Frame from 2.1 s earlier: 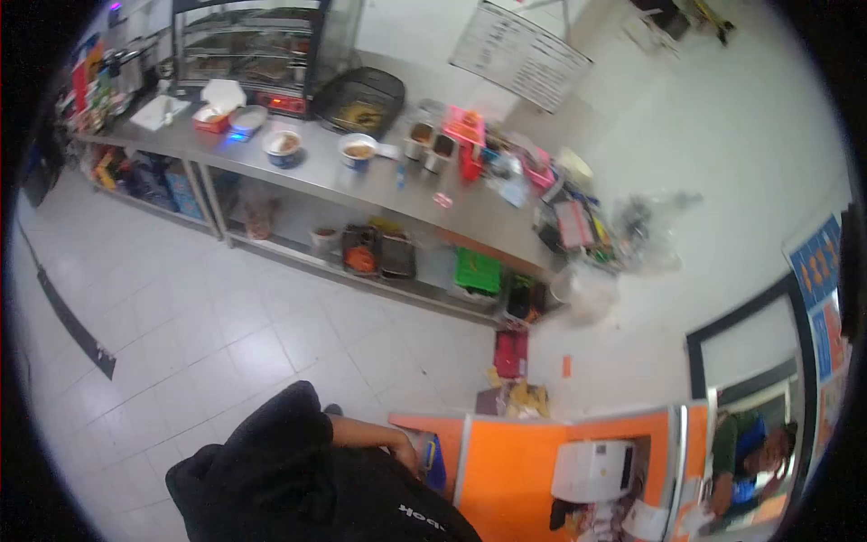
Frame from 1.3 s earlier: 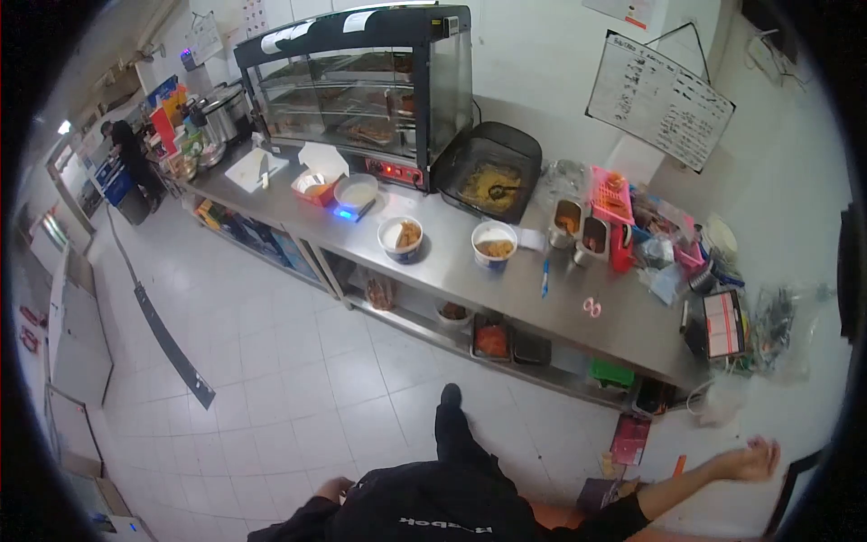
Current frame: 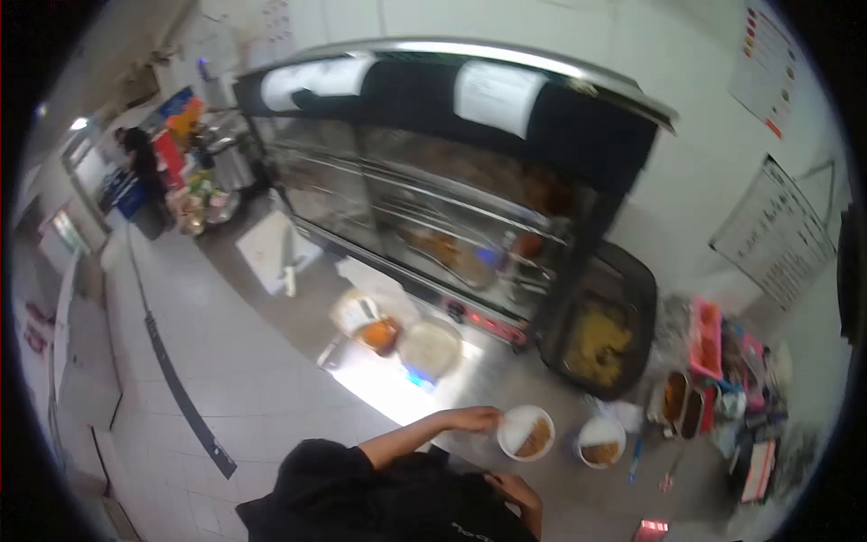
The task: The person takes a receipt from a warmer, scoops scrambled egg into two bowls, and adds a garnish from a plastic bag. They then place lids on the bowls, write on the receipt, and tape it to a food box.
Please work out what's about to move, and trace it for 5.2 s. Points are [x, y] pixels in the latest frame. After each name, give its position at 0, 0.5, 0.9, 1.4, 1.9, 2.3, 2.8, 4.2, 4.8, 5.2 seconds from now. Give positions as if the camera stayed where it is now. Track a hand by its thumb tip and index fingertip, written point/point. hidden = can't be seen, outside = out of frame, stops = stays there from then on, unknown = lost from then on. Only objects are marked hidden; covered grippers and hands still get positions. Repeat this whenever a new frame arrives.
white printed order receipt: [279, 88] [279, 88] [285, 90] [297, 143] [484, 292] [564, 401] [631, 394] [598, 380] [574, 399] [579, 391]
black mesh food cover: [600, 322] [600, 322] [600, 322] [600, 322] [600, 322] [600, 322] [600, 322] [638, 320] [666, 246] [641, 254]
left hand: [497, 415]/[499, 408] [257, 133]/[265, 133] [254, 102]/[269, 116] [267, 146]/[271, 131] [458, 336]/[478, 293] [541, 429]/[563, 405] [644, 360]/[658, 374] [600, 355]/[604, 354] [570, 379]/[576, 381] [572, 377]/[579, 378]
right hand: [485, 476]/[489, 481] [501, 455]/[502, 459] [491, 448]/[494, 451] [494, 443]/[495, 444] [489, 429]/[488, 420] [579, 422]/[593, 397] [622, 431]/[617, 423] [702, 359]/[692, 352] [707, 272]/[699, 261] [621, 365]/[621, 355]

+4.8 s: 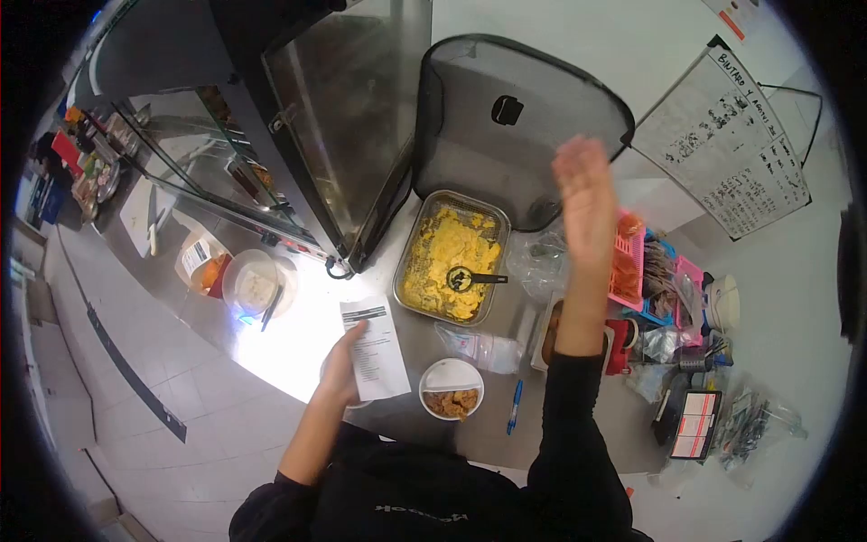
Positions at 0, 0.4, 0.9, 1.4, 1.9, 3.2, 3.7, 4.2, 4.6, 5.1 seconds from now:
white printed order receipt: [375, 348] [409, 329] [415, 345] [411, 344] [408, 343] [412, 339] [413, 339] [411, 341] [403, 338] [404, 337]
black mesh food cover: [519, 129] [491, 142] stops
black serving scoop: [465, 279] [458, 284] [450, 293] [440, 281] [421, 276] hidden [435, 306] [480, 257] [467, 241] [425, 313]
left hand: [364, 323]/[384, 322] [398, 309]/[413, 310] [403, 325]/[416, 325] [399, 325]/[412, 325] [397, 323]/[410, 324] [398, 323]/[415, 323] [397, 323]/[412, 321] stops
right hand: [586, 170]/[574, 151] [480, 291]/[482, 276] [470, 308]/[470, 284] [454, 304]/[459, 276] [444, 300]/[440, 269] [440, 327]/[430, 304] [444, 311]/[440, 301] [484, 274]/[489, 256] [480, 261]/[478, 237] [440, 325]/[435, 303]

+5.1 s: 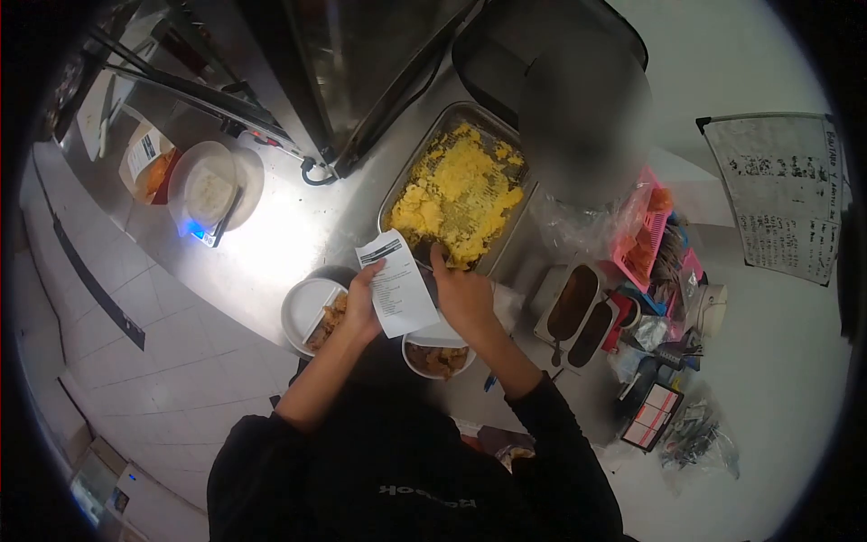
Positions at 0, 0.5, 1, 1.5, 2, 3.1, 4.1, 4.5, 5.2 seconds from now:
white printed order receipt: [397, 283] [404, 289] [411, 294] [401, 284] [382, 281] [390, 284] stops
black serving scoop: [428, 252] [479, 202] [450, 239] [457, 238] [472, 202] [458, 230] [458, 233] [446, 236] [432, 242]
left hand: [384, 262]/[403, 259] [386, 271]/[408, 262] [391, 274]/[412, 265] [378, 270]/[400, 259] [362, 270]/[381, 258] [369, 272]/[394, 260] stops
right hand: [446, 273]/[443, 242] [489, 214]/[491, 195] [467, 261]/[466, 235] [458, 241]/[457, 226] [480, 219]/[485, 198] [477, 246]/[473, 218] [463, 249]/[469, 243] [451, 260]/[461, 244] [443, 266]/[447, 239]

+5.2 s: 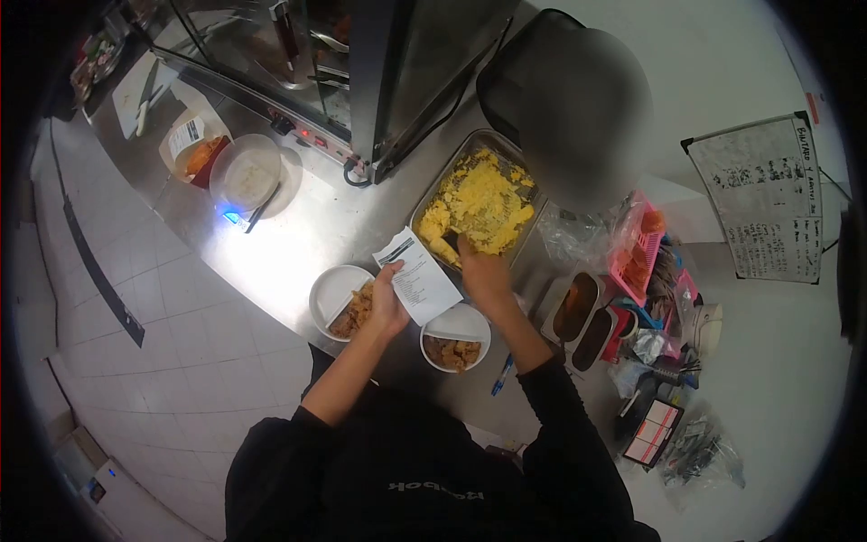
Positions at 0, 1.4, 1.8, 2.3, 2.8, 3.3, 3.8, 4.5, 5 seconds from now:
white printed order receipt: [417, 276] [418, 277] [421, 286] [408, 371] [408, 369] [409, 368] [408, 367] [418, 303] [422, 297]
black serving scoop: [452, 240] [460, 252] [503, 248] [453, 326] [457, 327] [475, 322] [465, 328] [499, 228] [483, 226]
left hand: [401, 262]/[419, 255] [402, 264]/[422, 256] [405, 272]/[424, 263] [400, 355]/[415, 348] [400, 351]/[417, 345] [400, 351]/[419, 347] [400, 349]/[418, 344] [404, 285]/[424, 278] [411, 279]/[429, 274]
right hand: [461, 261]/[465, 238] [475, 261]/[472, 249] [520, 267]/[508, 258] [466, 359]/[467, 331] [468, 361]/[466, 337] [481, 354]/[489, 331] [472, 358]/[482, 331] [513, 253]/[509, 230] [492, 249]/[493, 227]

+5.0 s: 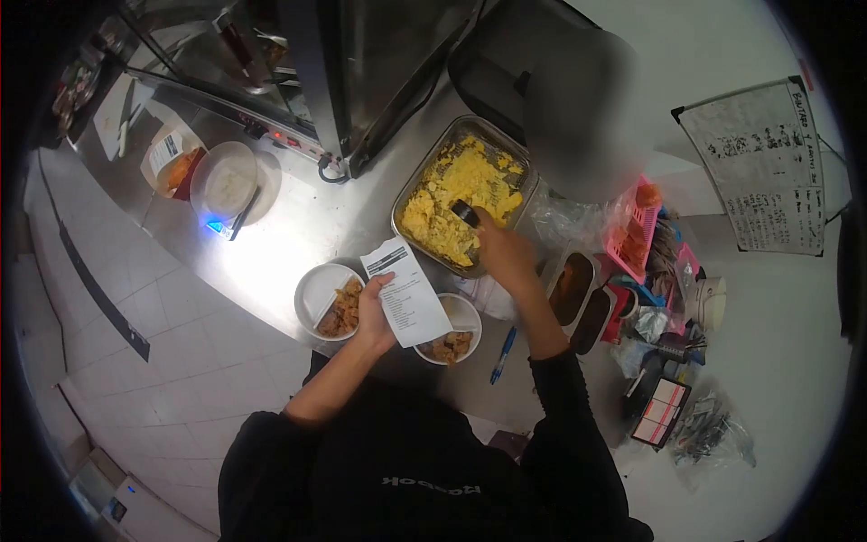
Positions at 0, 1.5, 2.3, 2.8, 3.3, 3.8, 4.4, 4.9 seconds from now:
white printed order receipt: [405, 291] [391, 267] [389, 265] [389, 265] [391, 267] [393, 268] [395, 270] [396, 277]
black serving scoop: [465, 213] [445, 199] [431, 228] [436, 229] [449, 200] [444, 195] [433, 243] [461, 218]
left hand: [392, 274]/[411, 267] [373, 251]/[393, 238] stops
right hand: [476, 235]/[475, 213] [467, 223]/[453, 198] [444, 251]/[440, 229] [461, 256]/[444, 231] [459, 225]/[458, 201] [454, 218]/[454, 196] [445, 259]/[445, 236] [478, 225]/[475, 209]

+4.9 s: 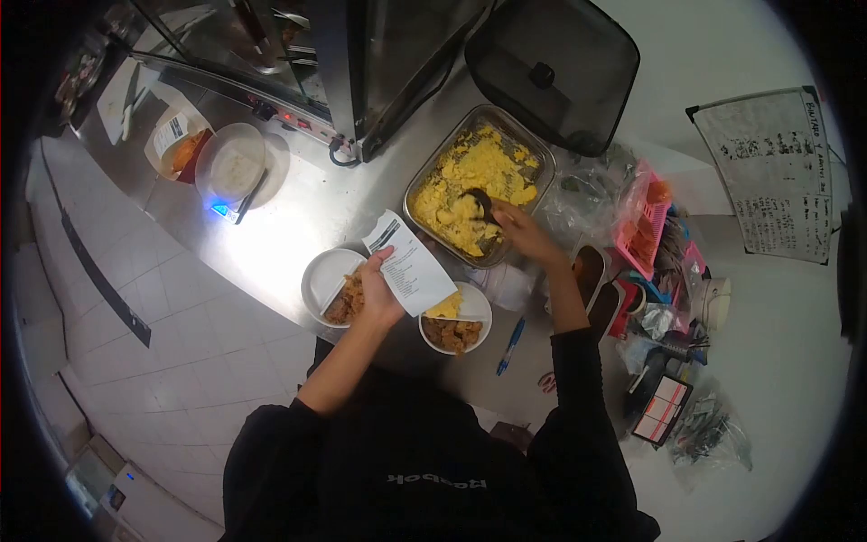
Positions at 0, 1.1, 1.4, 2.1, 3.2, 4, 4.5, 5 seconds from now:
white printed order receipt: [409, 264] [421, 265] [335, 311] [290, 335] [427, 270] [431, 269] [427, 269] [223, 325]
black serving scoop: [475, 206] [467, 240] [464, 237] [326, 277] [498, 194] [474, 246] [458, 228] [367, 260]
left hand: [391, 247]/[417, 235] [403, 250]/[428, 241] [306, 290]/[331, 254] [266, 324]/[282, 294] [415, 251]/[436, 243] [415, 251]/[439, 240] [409, 254]/[432, 240] [200, 322]/[205, 278]
right hand: [493, 214]/[490, 197] [497, 243]/[486, 239] [494, 252]/[478, 242] [348, 311]/[339, 280] [504, 223]/[516, 200] [489, 262]/[488, 242] [486, 235]/[475, 230] [391, 295]/[396, 261]

